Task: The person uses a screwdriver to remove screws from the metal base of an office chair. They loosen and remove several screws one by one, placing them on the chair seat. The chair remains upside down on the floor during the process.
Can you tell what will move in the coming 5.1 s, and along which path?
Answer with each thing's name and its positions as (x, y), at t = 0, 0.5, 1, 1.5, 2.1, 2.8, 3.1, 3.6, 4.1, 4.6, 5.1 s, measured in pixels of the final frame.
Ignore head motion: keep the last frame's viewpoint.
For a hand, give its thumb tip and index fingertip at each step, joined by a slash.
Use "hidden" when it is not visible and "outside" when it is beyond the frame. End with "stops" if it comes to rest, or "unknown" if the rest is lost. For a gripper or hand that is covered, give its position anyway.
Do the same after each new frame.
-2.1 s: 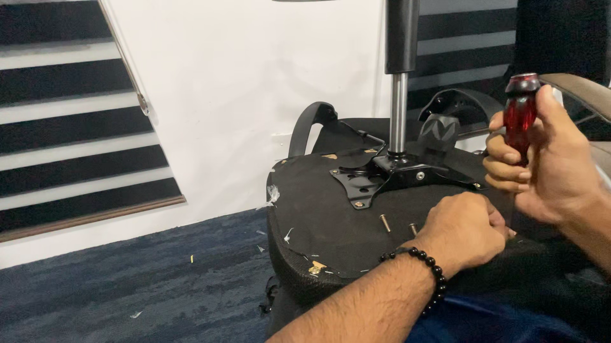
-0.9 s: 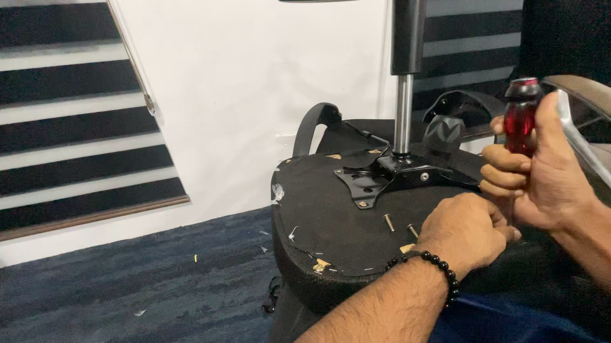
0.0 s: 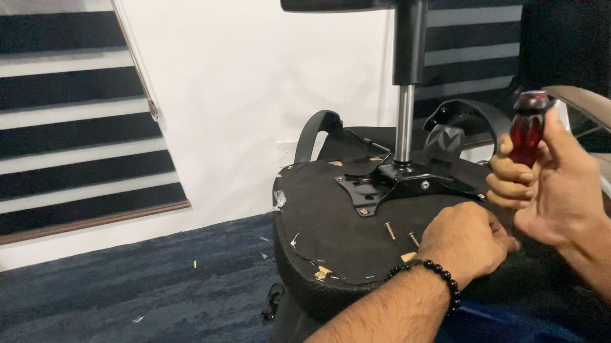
red-handled screwdriver: (524, 156) (515, 160) (516, 158) (516, 157) (526, 157) (522, 157) (518, 157) (500, 159) (517, 158) (513, 158) (508, 157)
right hand: (554, 107)/(504, 151) (543, 109)/(499, 149) (542, 117)/(497, 157) (548, 118)/(504, 149) (559, 117)/(510, 148) (558, 120)/(504, 147) (526, 129)/(518, 142) (506, 131)/(496, 150) (532, 126)/(506, 151) (524, 131)/(509, 144) (506, 139)/(505, 142)

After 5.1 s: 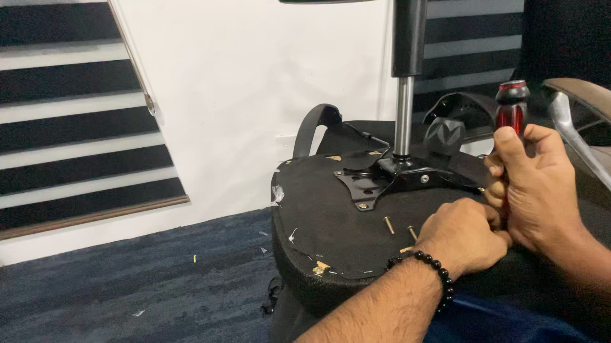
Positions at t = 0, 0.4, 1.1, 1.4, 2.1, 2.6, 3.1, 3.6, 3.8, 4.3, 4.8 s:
red-handled screwdriver: (509, 148) (510, 148) (522, 146) (523, 144) (515, 143) (509, 144) (506, 146) (513, 144) (507, 145) (515, 143) (514, 144)
right hand: (507, 129)/(507, 133) (519, 132)/(496, 149) (520, 132)/(512, 156) (555, 128)/(503, 159) (513, 145)/(512, 151) (510, 148)/(513, 152) (515, 153)/(502, 167) (529, 154)/(507, 176) (514, 156)/(505, 156) (515, 154)/(517, 157) (511, 150)/(513, 155)

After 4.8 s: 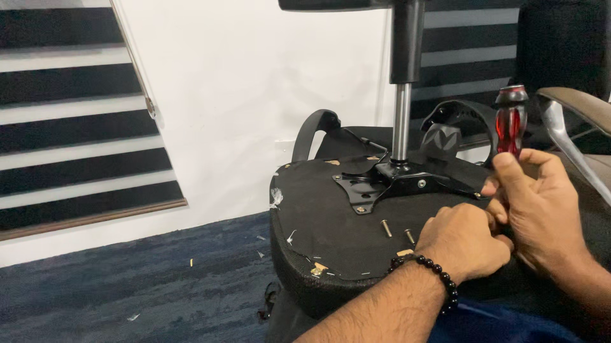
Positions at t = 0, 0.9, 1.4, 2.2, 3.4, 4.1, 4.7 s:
left hand: (508, 249)/(497, 238) (504, 245)/(495, 239) (503, 247)/(494, 243) (505, 246)/(492, 242) (506, 250)/(488, 248) (505, 247)/(492, 240) (504, 247)/(491, 243)
right hand: (506, 156)/(507, 161) (526, 153)/(492, 173) (526, 155)/(496, 170) (510, 157)/(518, 161) (523, 155)/(510, 164) (531, 151)/(507, 177) (528, 154)/(496, 168)

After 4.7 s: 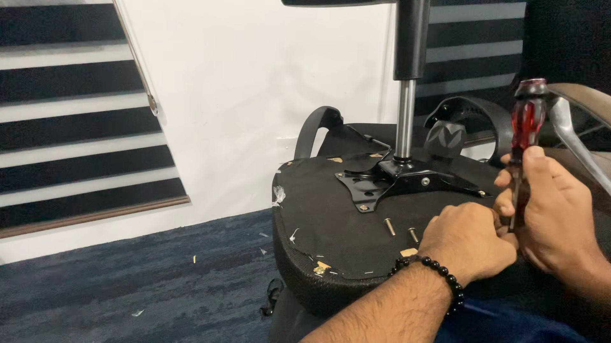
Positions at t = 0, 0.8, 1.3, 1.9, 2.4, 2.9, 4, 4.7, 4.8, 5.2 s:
right hand: (536, 152)/(503, 166) (523, 153)/(510, 161) (523, 153)/(499, 160) (528, 150)/(505, 161) (519, 155)/(503, 161) (516, 159)/(515, 161) (517, 157)/(512, 162) (532, 149)/(496, 162) (524, 153)/(505, 162) (538, 149)/(502, 163)

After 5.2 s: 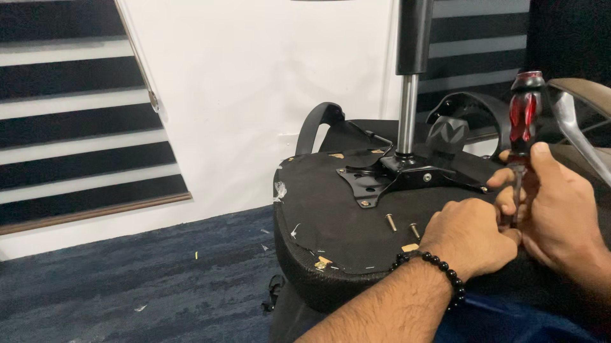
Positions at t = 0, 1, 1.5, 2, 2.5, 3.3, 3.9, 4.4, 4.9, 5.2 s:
left hand: (514, 240)/(492, 237) (513, 241)/(507, 236) (513, 248)/(500, 246) (509, 240)/(504, 240) (514, 241)/(497, 239) (513, 243)/(503, 238) (511, 243)/(501, 242) (510, 246)/(497, 249) (516, 241)/(507, 234) (512, 242)/(495, 239)
right hand: (541, 145)/(504, 160) (538, 148)/(510, 156) (543, 144)/(512, 163) (546, 147)/(523, 163) (533, 149)/(522, 157) (538, 149)/(504, 160) (520, 153)/(508, 158) (524, 156)/(501, 165) (548, 143)/(501, 155) (524, 151)/(507, 157)

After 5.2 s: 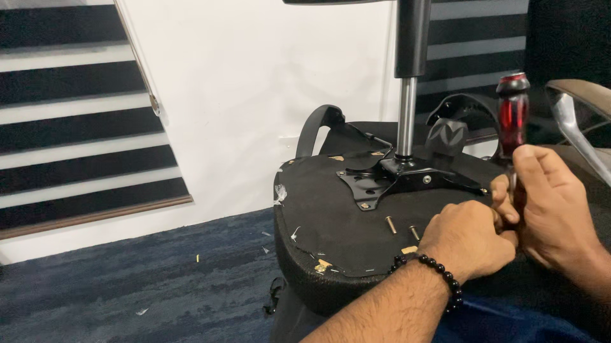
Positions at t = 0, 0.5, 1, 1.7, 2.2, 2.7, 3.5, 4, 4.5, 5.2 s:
red-handled screwdriver: (514, 139) (526, 139) (519, 139) (519, 138) (520, 138) (501, 143) (519, 141) (516, 141) (527, 138) (538, 134)
left hand: (513, 242)/(495, 239) (518, 244)/(507, 234) (514, 243)/(506, 236) (515, 241)/(509, 235) (516, 242)/(508, 235) (511, 243)/(493, 243) (515, 242)/(494, 241) (516, 242)/(510, 236) (521, 244)/(495, 245) (522, 242)/(499, 239)
right hand: (524, 151)/(506, 157) (523, 151)/(519, 155) (539, 149)/(498, 159) (518, 155)/(513, 155) (520, 153)/(513, 153) (509, 159)/(508, 150) (540, 150)/(519, 159) (535, 153)/(499, 161) (545, 149)/(507, 155) (554, 144)/(512, 153)

